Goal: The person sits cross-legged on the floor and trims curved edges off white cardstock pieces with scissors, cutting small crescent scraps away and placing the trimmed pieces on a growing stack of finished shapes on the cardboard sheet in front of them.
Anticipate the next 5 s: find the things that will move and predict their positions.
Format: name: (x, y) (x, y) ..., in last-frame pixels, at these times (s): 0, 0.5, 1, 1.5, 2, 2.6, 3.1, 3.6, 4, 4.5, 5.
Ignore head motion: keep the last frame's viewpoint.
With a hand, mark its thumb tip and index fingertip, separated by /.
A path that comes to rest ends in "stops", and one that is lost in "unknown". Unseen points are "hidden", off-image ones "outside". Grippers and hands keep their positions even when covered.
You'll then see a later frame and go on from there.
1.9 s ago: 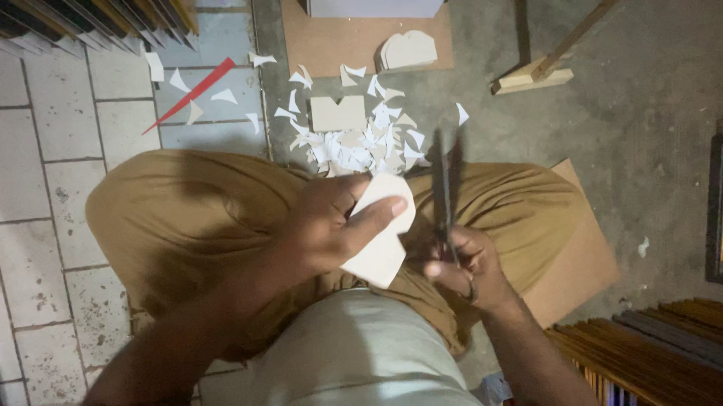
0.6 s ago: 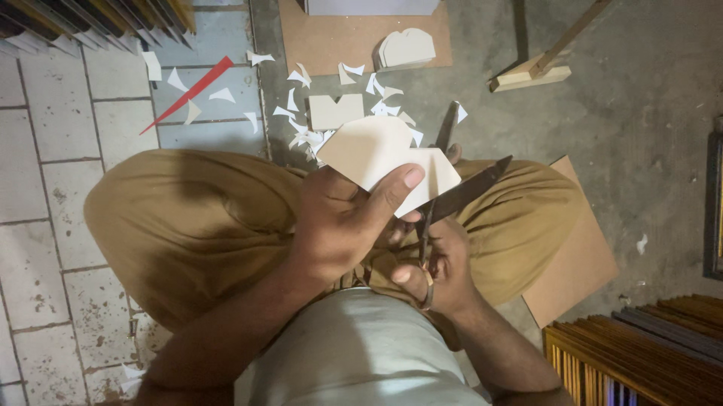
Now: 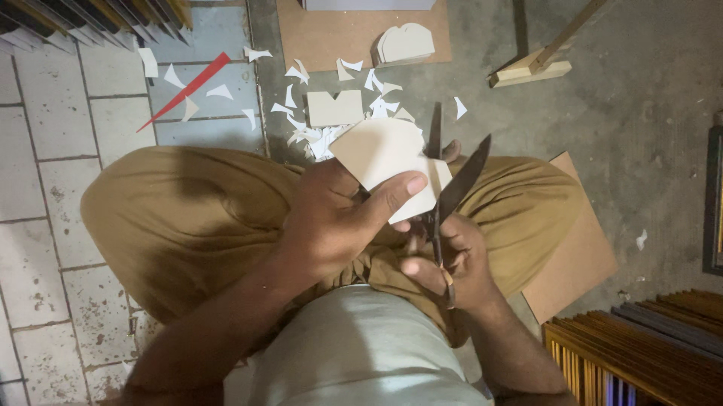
large metal scissors: (436, 220) (443, 233) (462, 243) (443, 302) (432, 293) stops
white cardstock piece: (390, 167) (396, 186) (386, 156) (397, 106) (406, 38) stops
white cardstock piece: (334, 107) (334, 107) (334, 107) (334, 107) (334, 107) (334, 107) (334, 107) (332, 101) (330, 96) (327, 79) (333, 94)
left hand: (416, 183)/(420, 174) (413, 206)/(418, 197) (399, 180)/(402, 176) (394, 132)/(402, 133) (341, 90)/(344, 80) (306, 92)/(296, 77) (315, 109)/(307, 97) (317, 108)/(306, 96) (310, 101)/(301, 87) (323, 88)/(323, 62) (342, 103)/(344, 75)
right hand: (410, 267)/(407, 231) (418, 279)/(413, 240) (450, 295)/(446, 274) (456, 316)/(462, 301) (441, 45)/(445, 43) (438, 41)/(453, 30) (343, 123)/(363, 118) (351, 122)/(359, 118) (355, 102)/(360, 98) (354, 97)/(373, 55) (351, 121)/(359, 71)

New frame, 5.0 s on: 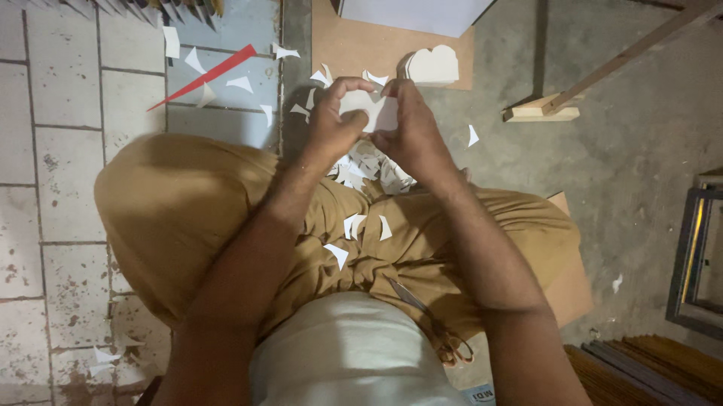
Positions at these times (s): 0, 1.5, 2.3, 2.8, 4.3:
large metal scissors: (429, 317) (429, 317) (436, 331) (454, 278) (434, 261)
white cardstock piece: (368, 112) (409, 175) (423, 188) (472, 251) (419, 279)
left hand: (364, 115)/(371, 88) (397, 161)/(405, 151) (412, 167)/(417, 165) (434, 211)/(439, 202) (416, 259)/(405, 263)
right hand: (371, 134)/(388, 88) (441, 269)/(456, 259) (444, 368)/(444, 342) (427, 343)/(420, 278) (411, 300)/(424, 301)

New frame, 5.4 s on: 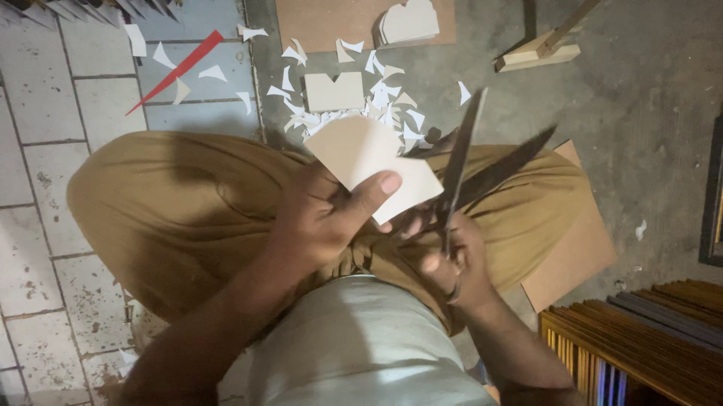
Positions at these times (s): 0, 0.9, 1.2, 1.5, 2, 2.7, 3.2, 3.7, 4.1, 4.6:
large metal scissors: (447, 214) (426, 224) (431, 226) (437, 236) (441, 247) (434, 278) stops
white cardstock piece: (375, 167) (371, 161) (378, 174) (389, 193) (391, 194) (380, 97) (417, 3) (409, 24) stops
left hand: (392, 182)/(399, 178) (398, 176)/(404, 177) (402, 192)/(407, 183) (404, 213)/(417, 187) (403, 219)/(411, 192) (377, 110)/(380, 124) (332, 53)/(330, 40) (313, 92)/(303, 65) (321, 98)/(303, 71) (324, 92)/(306, 66)
right hand: (426, 266)/(411, 231) (390, 265)/(390, 230) (404, 270)/(416, 261) (423, 289)/(427, 261) (435, 303)/(432, 273) (465, 252)/(467, 229) (444, 9)/outside (431, 28)/outside (349, 103)/(361, 91) (356, 105)/(368, 103)

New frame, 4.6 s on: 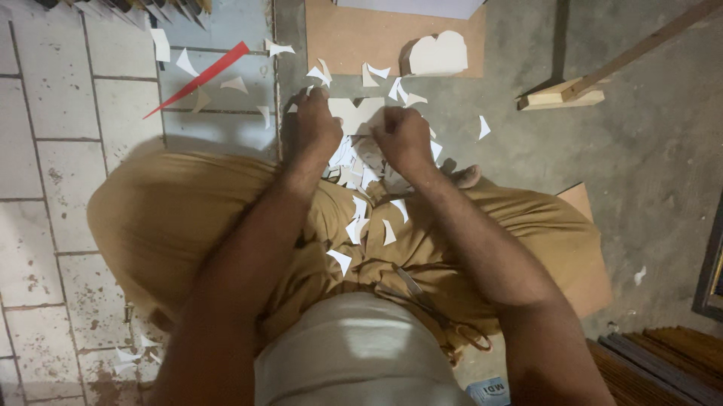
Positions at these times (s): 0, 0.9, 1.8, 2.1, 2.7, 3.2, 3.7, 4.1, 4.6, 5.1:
large metal scissors: (438, 315) (438, 315) (438, 315) (438, 315) (438, 315) (438, 315) (438, 315) (441, 325) (452, 327) (438, 294)
white cardstock piece: (356, 116) (357, 118) (361, 102) (360, 100) (370, 111) (381, 152) (366, 168) (388, 173) (393, 203) (439, 309)
left hand: (344, 112)/(328, 85) (340, 119)/(326, 92) (349, 92)/(345, 63) (355, 88)/(355, 56) (369, 103)/(376, 77) (384, 137)/(395, 120) (364, 137)/(369, 124) (372, 139)/(379, 133) (391, 165)/(399, 151) (427, 256)/(433, 238)
right hand: (374, 128)/(386, 127) (367, 128)/(380, 104) (389, 101)/(391, 75) (382, 129)/(389, 67) (374, 121)/(385, 97) (388, 162)/(407, 137) (443, 330)/(448, 314) (446, 356)/(455, 337) (452, 358)/(456, 345) (401, 346)/(395, 293)

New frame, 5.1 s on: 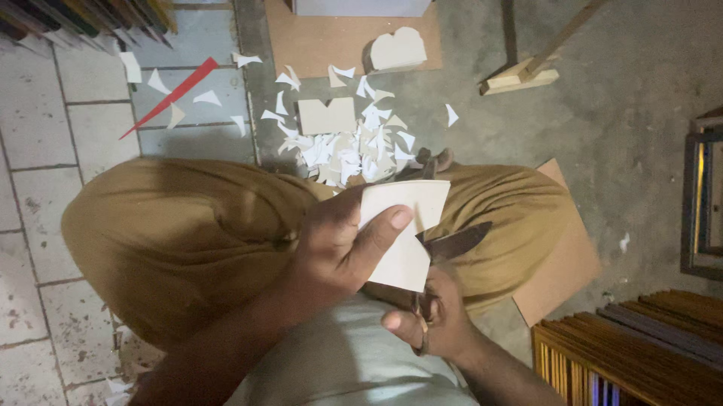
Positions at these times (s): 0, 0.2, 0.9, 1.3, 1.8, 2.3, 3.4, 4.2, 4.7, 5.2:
large metal scissors: (423, 265) (415, 248) (418, 246) (418, 256) (427, 250) (449, 224) (420, 243) (428, 268) (443, 280) (428, 302)
white cardstock piece: (401, 231) (393, 229) (383, 244) (372, 265) (379, 254) (383, 241) (372, 196) (379, 231) (365, 196) (373, 147)
left hand: (401, 216)/(406, 200) (395, 217)/(395, 201) (397, 229)/(401, 221) (391, 246)/(394, 254) (395, 241)/(403, 246) (394, 255)/(405, 235) (391, 205)/(396, 197) (395, 245)/(406, 232) (376, 214)/(386, 193) (368, 161)/(377, 152)
right hand: (392, 320)/(383, 274) (381, 302)/(376, 260) (399, 298)/(396, 271) (403, 299)/(412, 288) (408, 297)/(407, 280) (415, 267)/(414, 261) (395, 290)/(393, 260) (415, 308)/(416, 292) (431, 325)/(439, 297) (447, 318)/(452, 292)

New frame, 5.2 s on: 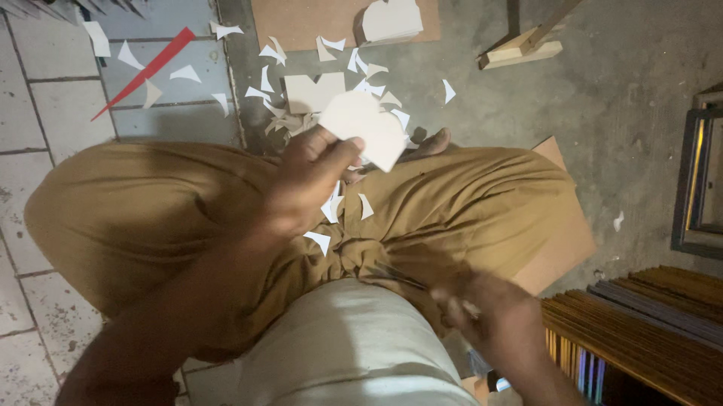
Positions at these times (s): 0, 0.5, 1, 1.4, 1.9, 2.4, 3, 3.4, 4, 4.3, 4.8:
white cardstock piece: (365, 129) (405, 6) (392, 17) stops
white cardstock piece: (313, 91) (313, 91) (313, 91) (313, 91) (314, 90) (313, 90) (313, 86) (309, 66) (325, 80) (349, 95) (334, 142)
left hand: (360, 143)/(369, 134) (324, 71)/(312, 45) (301, 81)/(280, 60) (305, 92)/(285, 77) (304, 91)/(289, 80) (305, 92)/(287, 77) (297, 80)/(284, 60) (297, 59)/(308, 42) (323, 79)/(331, 53) (335, 98)/(328, 66) (327, 127)/(334, 125)
right hand: (442, 303)/(447, 278) (430, 10)/(433, 0) (409, 27)/(431, 6) (327, 116)/(339, 97) (334, 103)/(345, 77) (325, 115)/(335, 87) (338, 80)/(339, 59) (335, 89)/(347, 34) (340, 98)/(341, 66) (368, 121)/(383, 94) (426, 258)/(434, 247)

